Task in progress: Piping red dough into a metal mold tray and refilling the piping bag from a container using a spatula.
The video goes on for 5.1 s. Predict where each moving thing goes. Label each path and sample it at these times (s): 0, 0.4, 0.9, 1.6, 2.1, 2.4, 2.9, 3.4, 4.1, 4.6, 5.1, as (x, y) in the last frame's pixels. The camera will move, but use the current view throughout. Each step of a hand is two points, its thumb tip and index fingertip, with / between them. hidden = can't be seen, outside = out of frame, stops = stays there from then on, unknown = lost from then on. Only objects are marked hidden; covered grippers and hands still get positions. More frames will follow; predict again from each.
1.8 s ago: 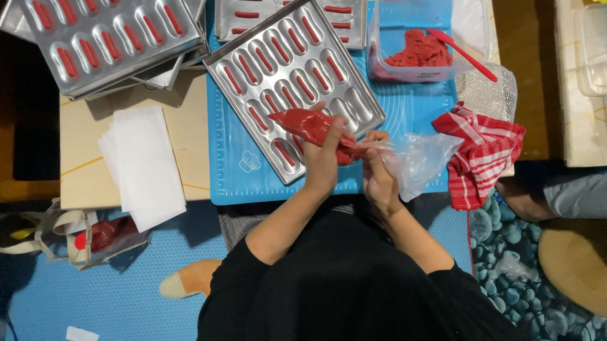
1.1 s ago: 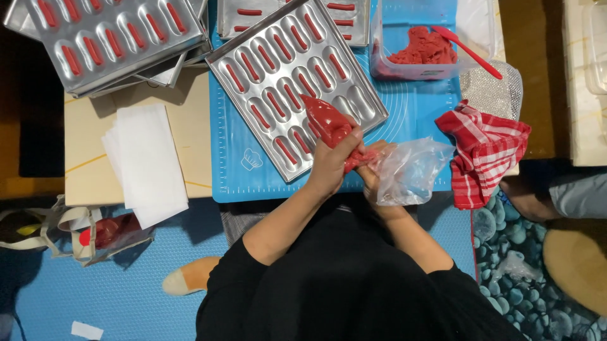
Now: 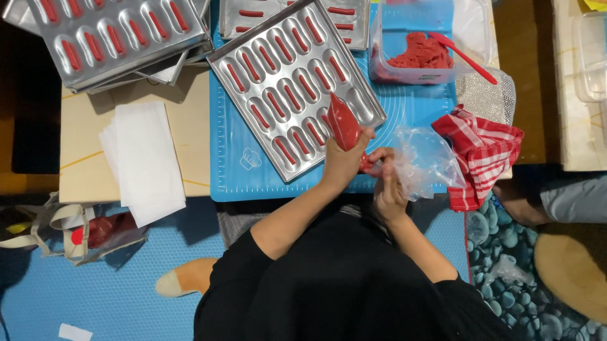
piping bag of red dough: (353, 140) (383, 164) (382, 149) (384, 142) (380, 141) (379, 140) (378, 139) (378, 141) (379, 145) (380, 149) (383, 158)
left hand: (374, 129)/(373, 134) (380, 129)/(378, 128) (360, 120)/(373, 126) (356, 116)/(370, 122) (347, 120)/(367, 123) (344, 120)/(365, 122) (345, 120)/(365, 123) (347, 121)/(366, 124) (351, 125)/(367, 125) (355, 130)/(367, 130) (355, 133)/(369, 135)
right hand: (391, 165)/(375, 163) (459, 169)/(428, 181) (382, 153)/(392, 143) (376, 149)/(390, 138) (371, 144)/(382, 135) (370, 142)/(381, 134) (360, 136)/(371, 126) (360, 137)/(370, 126) (362, 143)/(375, 131) (373, 154)/(385, 144) (372, 159)/(384, 149)

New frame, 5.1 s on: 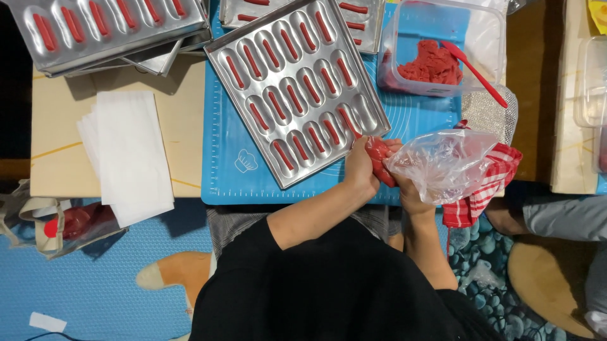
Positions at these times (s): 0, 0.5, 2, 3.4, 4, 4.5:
piping bag of red dough: (391, 163) (399, 170) (400, 170) (381, 188) (362, 192) (360, 193)
red silicone spatula: (473, 71) (473, 71) (421, 110) (514, 53) (446, 135) (520, 105)
left hand: (363, 134)/(378, 137) (373, 142)/(381, 140) (374, 144)/(381, 140) (366, 153)/(381, 166) (344, 160)/(356, 171) (339, 160)/(352, 171)
right hand: (379, 164)/(392, 154) (500, 185)/(474, 133) (441, 96)/(447, 94) (554, 52)/(553, 56) (486, 138)/(485, 135) (568, 123)/(559, 116)

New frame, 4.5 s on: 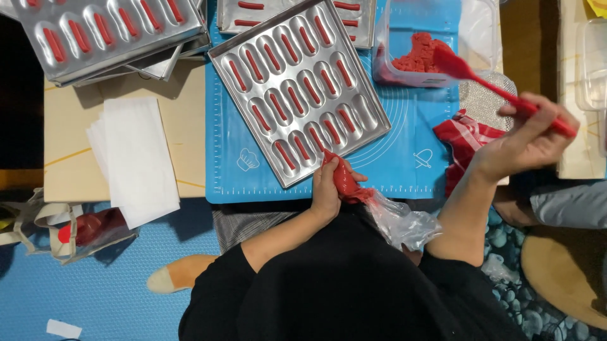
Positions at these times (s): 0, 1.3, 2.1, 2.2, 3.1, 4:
piping bag of red dough: (357, 190) (345, 192) stops
red silicone spatula: (503, 94) (428, 114) (397, 107) (384, 110) (410, 111) (480, 54)
left hand: (335, 159)/(348, 169) (322, 160)/(336, 173) (320, 161)/(334, 173) (320, 160)/(334, 173) (319, 159)/(333, 170) (318, 158)/(332, 165)
right hand: (552, 109)/(544, 103) (433, 103)/(435, 99) (391, 104)/(400, 100) (375, 110)/(385, 107) (406, 102)/(410, 101) (478, 54)/(482, 53)

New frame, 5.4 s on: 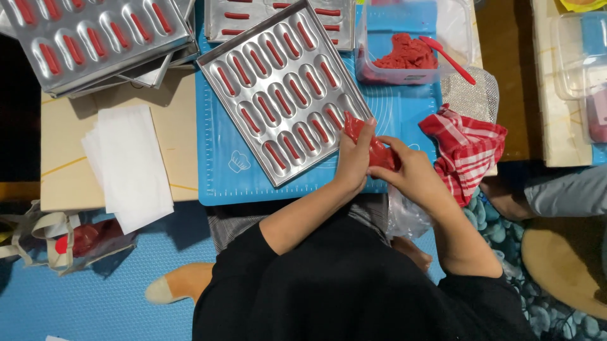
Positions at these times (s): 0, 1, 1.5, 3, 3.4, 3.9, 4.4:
piping bag of red dough: (381, 157) (381, 158) (395, 147) (393, 146) (395, 145) stops
left hand: (370, 120)/(364, 130) (382, 148)/(385, 150) (396, 150)/(402, 143) (397, 154)/(394, 137) (401, 151)/(398, 134) stops
right hand: (369, 174)/(379, 141) (364, 139)/(365, 130) (363, 116)/(377, 129) (365, 111)/(375, 118) (366, 109)/(377, 118) (369, 110)/(382, 119) (374, 111)/(385, 123)

